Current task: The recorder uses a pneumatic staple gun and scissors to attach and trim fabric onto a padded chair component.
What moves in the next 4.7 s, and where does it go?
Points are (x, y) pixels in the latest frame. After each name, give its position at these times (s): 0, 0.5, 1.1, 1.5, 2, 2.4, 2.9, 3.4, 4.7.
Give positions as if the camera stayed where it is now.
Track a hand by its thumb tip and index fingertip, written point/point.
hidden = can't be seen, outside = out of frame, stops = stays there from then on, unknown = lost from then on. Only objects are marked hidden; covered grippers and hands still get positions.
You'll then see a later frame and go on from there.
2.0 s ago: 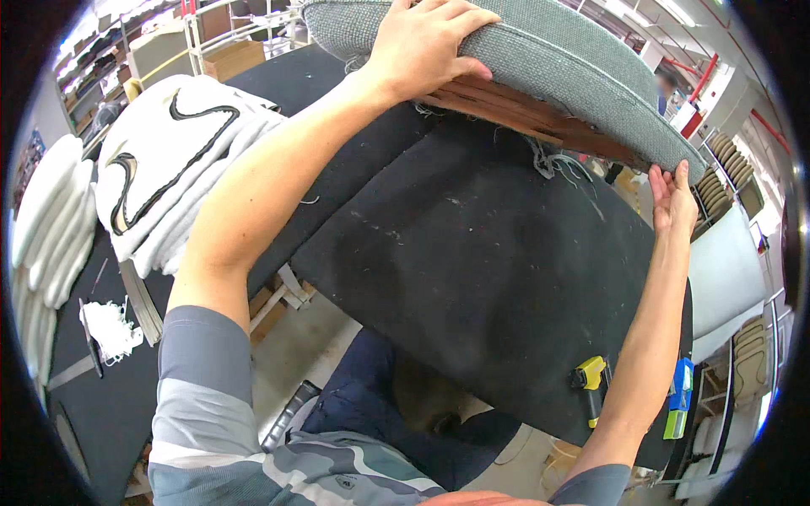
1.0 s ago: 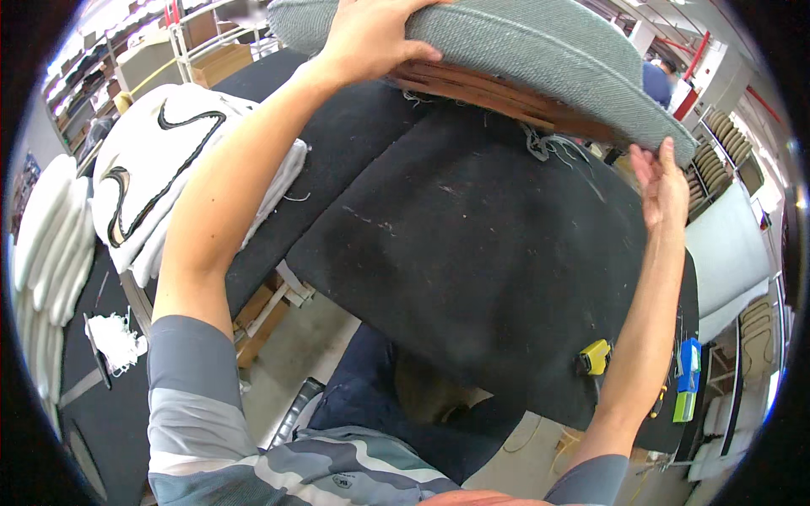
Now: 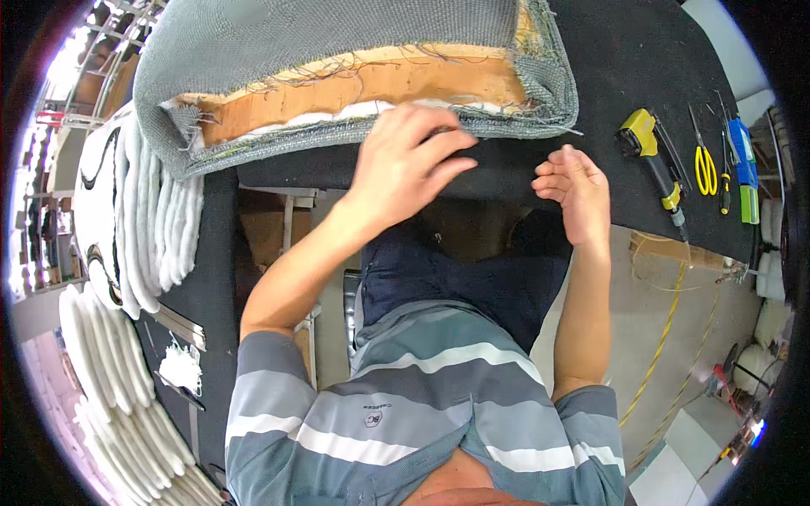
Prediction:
grey upholstered chair back: (348, 66) (363, 56) (365, 61) (373, 70) stops
yellow and black pneumatic staple gun: (653, 154) (653, 154) (647, 148) (655, 210) (587, 218) (577, 217) (586, 224) (588, 214) (649, 144)
left hand: (460, 163)/(463, 140) (504, 139)/(503, 129) (498, 148)/(503, 129) (490, 186)/(495, 174) (507, 154)/(523, 176) (511, 161)/(524, 182) (512, 160)/(523, 183) (516, 155)/(530, 181) (503, 128)/(508, 152)
right hand: (564, 146)/(549, 158) (546, 156)/(537, 161) (647, 174)/(664, 147) (637, 233)/(645, 214) (564, 252)/(566, 238) (542, 253)/(556, 223) (547, 257)/(568, 214) (555, 244)/(575, 204) (687, 159)/(692, 152)

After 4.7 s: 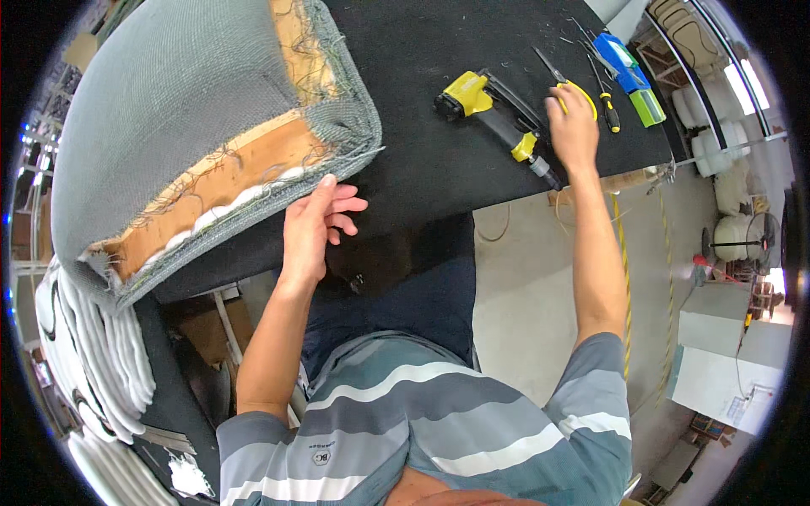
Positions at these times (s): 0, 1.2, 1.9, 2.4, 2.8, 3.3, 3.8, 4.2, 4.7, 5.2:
long screwdriver with yellow and black handle: (604, 94) (483, 201) (431, 206) (420, 176) (419, 218) (418, 206) (419, 203) (403, 187) (402, 213) (402, 220)
left hand: (328, 176)/(350, 191) (341, 186)/(372, 203) (347, 187)/(378, 206) (355, 192)/(384, 209) (347, 188)/(377, 203) (345, 188)/(375, 204) (350, 192)/(379, 206) (353, 196)/(382, 209) (349, 191)/(378, 205) (341, 184)/(370, 200)
right hand: (547, 101)/(552, 91) (511, 242)/(513, 191) (501, 244)/(451, 200) (509, 207)/(438, 165) (482, 262)/(448, 218) (497, 251)/(448, 202) (506, 250)/(457, 199) (509, 232)/(440, 181) (487, 266)/(446, 218) (482, 258)/(446, 217)

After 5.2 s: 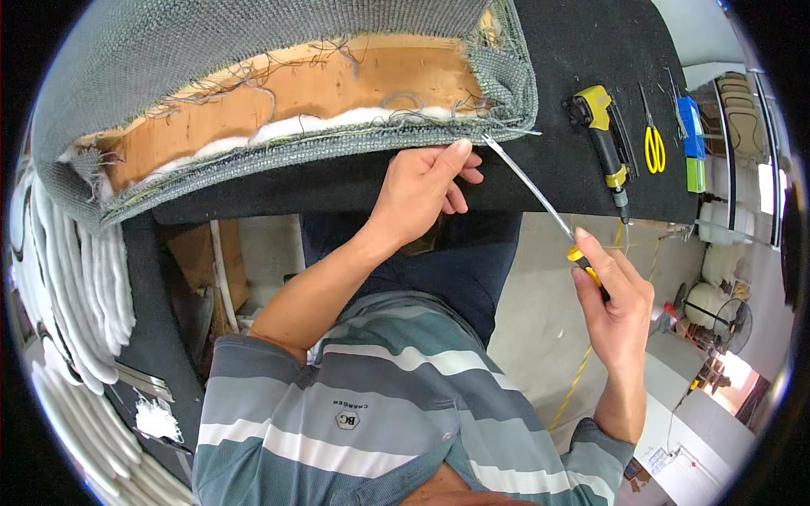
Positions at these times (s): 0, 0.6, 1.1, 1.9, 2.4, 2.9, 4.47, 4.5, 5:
yellow and black pneumatic staple gun: (601, 133) (601, 133) (601, 133) (601, 133) (601, 133) (608, 131) (604, 231) (605, 229) (599, 225)
long screwdriver with yellow and black handle: (562, 228) (552, 226) (561, 233) (601, 232) (645, 135) (647, 79) stops
left hand: (462, 142)/(473, 167) (461, 143)/(475, 168) (469, 136)/(473, 160) (465, 166)/(466, 153) (455, 169)/(448, 164) (464, 147)/(479, 170) (478, 147)/(488, 177) (478, 144)/(488, 176) (494, 153)/(493, 178)
right hand: (580, 274)/(579, 232) (566, 273)/(567, 231) (568, 269)/(573, 230) (591, 264)/(604, 231) (638, 150)/(651, 130) (603, 157)/(618, 126) (576, 251)/(587, 236) (579, 249)/(588, 239) (572, 240)/(580, 213)

